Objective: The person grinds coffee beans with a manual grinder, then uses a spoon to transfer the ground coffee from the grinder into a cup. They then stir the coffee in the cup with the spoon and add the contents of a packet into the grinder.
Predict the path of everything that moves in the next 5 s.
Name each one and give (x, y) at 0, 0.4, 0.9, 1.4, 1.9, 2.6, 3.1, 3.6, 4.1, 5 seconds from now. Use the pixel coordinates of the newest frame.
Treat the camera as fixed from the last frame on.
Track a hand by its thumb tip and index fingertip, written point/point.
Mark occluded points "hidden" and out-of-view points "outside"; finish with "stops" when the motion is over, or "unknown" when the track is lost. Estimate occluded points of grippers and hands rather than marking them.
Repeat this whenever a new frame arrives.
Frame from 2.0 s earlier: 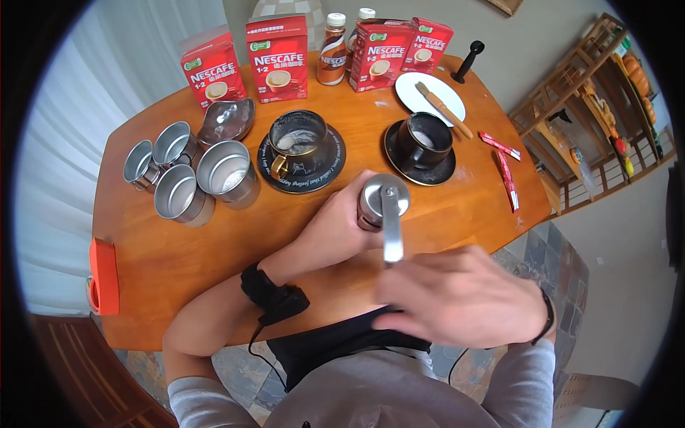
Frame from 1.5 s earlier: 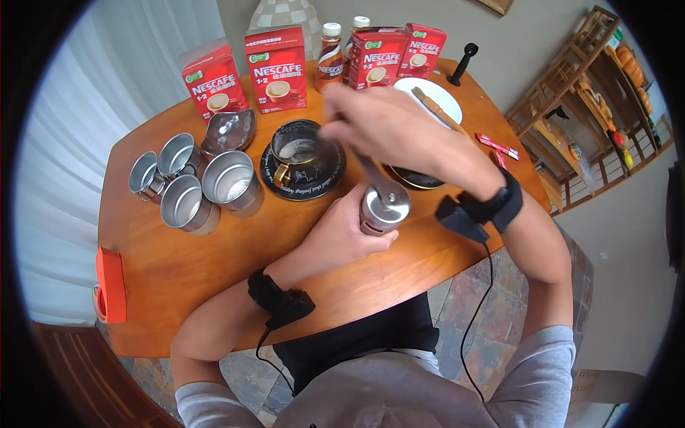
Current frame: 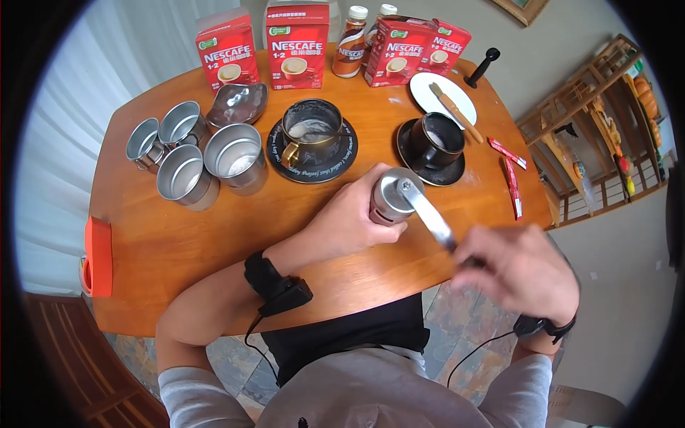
metal crank handle with knob: (431, 218) (436, 205) (440, 190) (440, 188) (441, 185) (383, 160) (427, 227) (390, 173) (422, 231) (438, 199)
right hand: (454, 277)/(466, 256) (286, 191)/(302, 161) (467, 203)/(482, 189) (289, 223)/(303, 196) (464, 184)/(479, 175) (329, 117)/(345, 107) (438, 291)/(452, 270) (329, 121)/(346, 105) (427, 303)/(443, 283) (466, 217)/(483, 207)

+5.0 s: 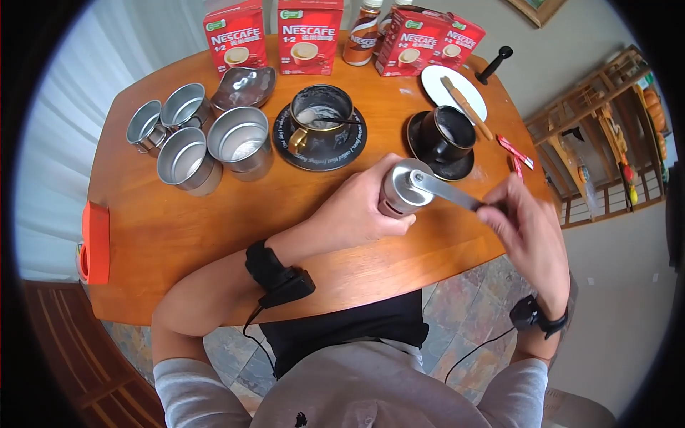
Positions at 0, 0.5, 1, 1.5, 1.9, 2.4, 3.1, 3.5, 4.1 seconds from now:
metal crank handle with knob: (449, 194) (448, 181) (446, 170) (402, 214) (432, 207) (456, 201) (450, 181) (447, 170) (444, 191)
right hand: (477, 214)/(495, 205) (298, 221)/(310, 193) (463, 145)/(475, 140) (361, 307)/(381, 279) (328, 112)/(346, 99) (478, 227)/(496, 217) (313, 118)/(329, 105) (465, 148)/(475, 150) (468, 189)/(477, 205)

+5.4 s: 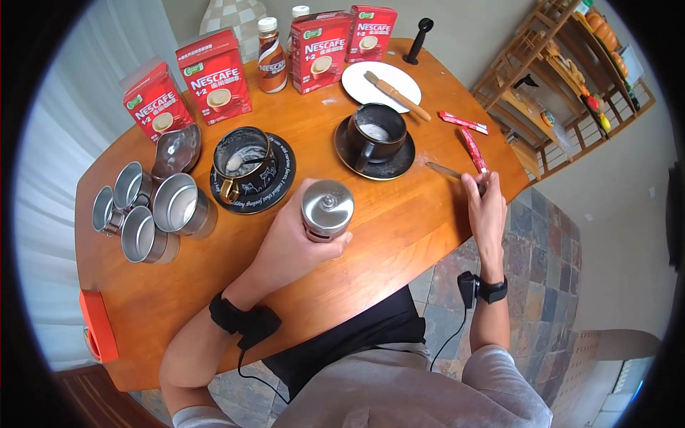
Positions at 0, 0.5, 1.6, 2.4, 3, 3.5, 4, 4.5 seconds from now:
metal crank handle with knob: (452, 173) (432, 186) (432, 170) (438, 175) stops
left hand: (349, 237)/(337, 202) (349, 237)/(338, 201) (347, 240)/(337, 196) (347, 242)/(336, 186) (341, 243)/(340, 186) (338, 240)/(338, 190) (336, 239)/(338, 192) (342, 236)/(334, 183)
right hand: (468, 175)/(480, 183) (442, 190)/(461, 195) (408, 189)/(428, 175) (295, 228)/(315, 194) (309, 233)/(317, 196) (303, 230)/(313, 197) (307, 226)/(306, 197) (299, 217)/(311, 182)

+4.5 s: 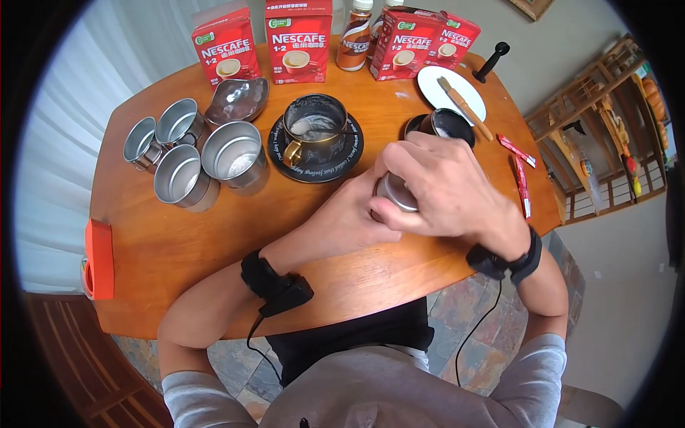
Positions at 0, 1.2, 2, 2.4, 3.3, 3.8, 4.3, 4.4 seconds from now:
steel manual coffee grinder body: (387, 199) (388, 198) (389, 217) (412, 202) (446, 123) (460, 129) stops
round steel grinder lid: (402, 190) (468, 203) (469, 206) (470, 210) stops
left hand: (403, 228)/(407, 175) (402, 231)/(404, 183) (401, 237)/(412, 188) (421, 218)/(430, 170) (430, 117)/(450, 103) (444, 110)/(460, 103) (447, 111)/(460, 104) (440, 113)/(459, 103)
right hand: (376, 198)/(397, 167) (449, 211)/(477, 201) (452, 214)/(474, 197) (459, 214)/(475, 202) (462, 212)/(477, 202) (462, 212)/(475, 205) stops

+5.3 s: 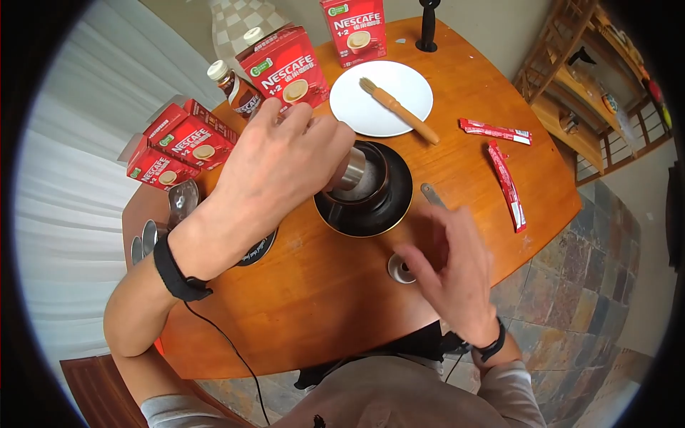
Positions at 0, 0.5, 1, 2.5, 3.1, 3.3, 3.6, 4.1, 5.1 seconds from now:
steel manual coffee grinder body: (338, 167) (341, 157) (331, 125) (332, 152) (328, 153) (323, 156) (329, 148) (332, 151) (312, 146)
left hand: (313, 154)/(322, 140) (319, 148)/(327, 132) (274, 120)/(266, 60) (362, 173)/(344, 132) (360, 172)/(345, 134) (358, 172)/(344, 135) (356, 166)/(342, 129) (357, 170)/(343, 128) (344, 155)/(323, 116)
right hand: (397, 247)/(422, 208) (328, 200)/(331, 122) (329, 179)/(338, 132) (285, 232)/(309, 91) (292, 231)/(314, 113) (294, 230)/(309, 117) (304, 232)/(309, 119) (302, 229)/(313, 118) (377, 121)/(359, 105)

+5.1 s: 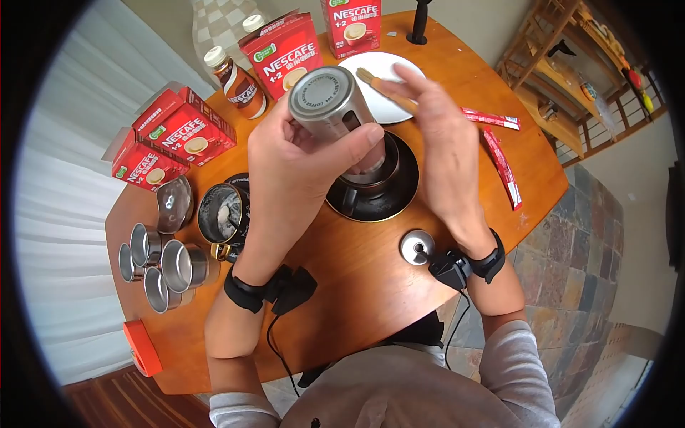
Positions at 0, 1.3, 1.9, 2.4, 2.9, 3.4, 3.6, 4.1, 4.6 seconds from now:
steel manual coffee grinder body: (340, 123) (273, 120) (289, 201) (273, 159) (264, 154) stops
small black spoon: hidden hidden (229, 226) (229, 226) (229, 226) (225, 224) (213, 220) (213, 214) (369, 123)
left hand: (376, 132)/(349, 95) (247, 97)/(267, 93) (249, 169)/(292, 157) (292, 225)/(320, 237) (316, 263)/(327, 276) (322, 272)/(324, 284) (322, 271)/(324, 284) (322, 268)/(330, 280) (322, 266)/(327, 266)
right hand: (409, 100)/(380, 87) (396, 112)/(383, 84) (284, 234)/(255, 178) (261, 183)/(280, 134) (227, 227)/(234, 196) (228, 234)/(245, 218) (214, 221)/(235, 213) (199, 202)/(217, 201) (407, 60)/(390, 92)

